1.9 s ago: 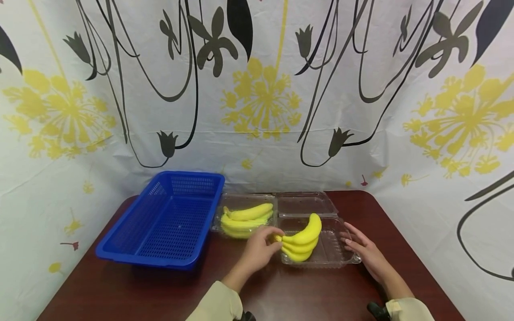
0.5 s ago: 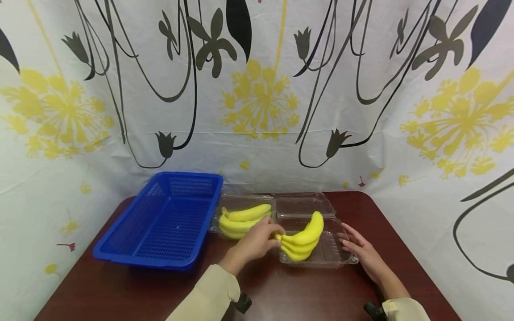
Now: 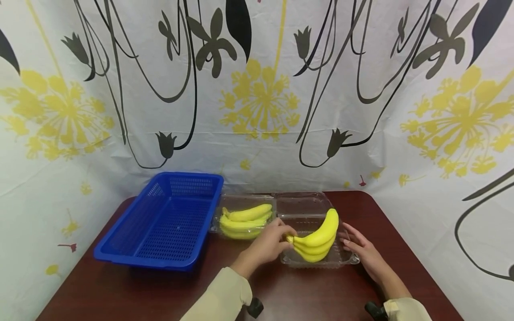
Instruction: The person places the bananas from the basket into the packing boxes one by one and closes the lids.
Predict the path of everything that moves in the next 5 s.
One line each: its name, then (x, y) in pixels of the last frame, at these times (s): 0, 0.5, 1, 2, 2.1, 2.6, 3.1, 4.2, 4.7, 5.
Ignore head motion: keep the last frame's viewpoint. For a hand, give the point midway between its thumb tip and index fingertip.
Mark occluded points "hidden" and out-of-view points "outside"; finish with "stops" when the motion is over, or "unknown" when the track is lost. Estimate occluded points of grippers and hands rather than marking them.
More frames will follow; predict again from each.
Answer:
left hand: (300, 242) (305, 248) (299, 245) (287, 246) stops
right hand: (348, 231) (348, 232) (348, 232) (350, 228) (351, 224) (350, 202) (349, 200) (356, 203) stops

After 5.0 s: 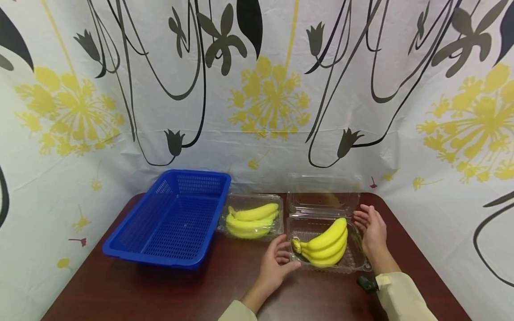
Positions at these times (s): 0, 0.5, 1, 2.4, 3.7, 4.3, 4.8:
right hand: (371, 206) (374, 207) (375, 209) (359, 215) (359, 219) (357, 217) (366, 219)

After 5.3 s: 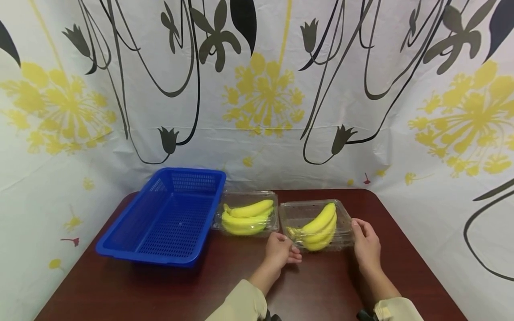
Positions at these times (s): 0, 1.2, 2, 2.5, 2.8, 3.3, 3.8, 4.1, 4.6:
bunch of yellow bananas: (318, 231) (317, 228) (316, 227) (314, 221) stops
left hand: (294, 242) (295, 235) (294, 236) (291, 240) (289, 240) (289, 242) (288, 242) (282, 239) (274, 235)
right hand: (360, 220) (359, 226) (357, 228) (352, 229) (351, 230) (353, 229) (359, 226) (362, 227) (356, 226)

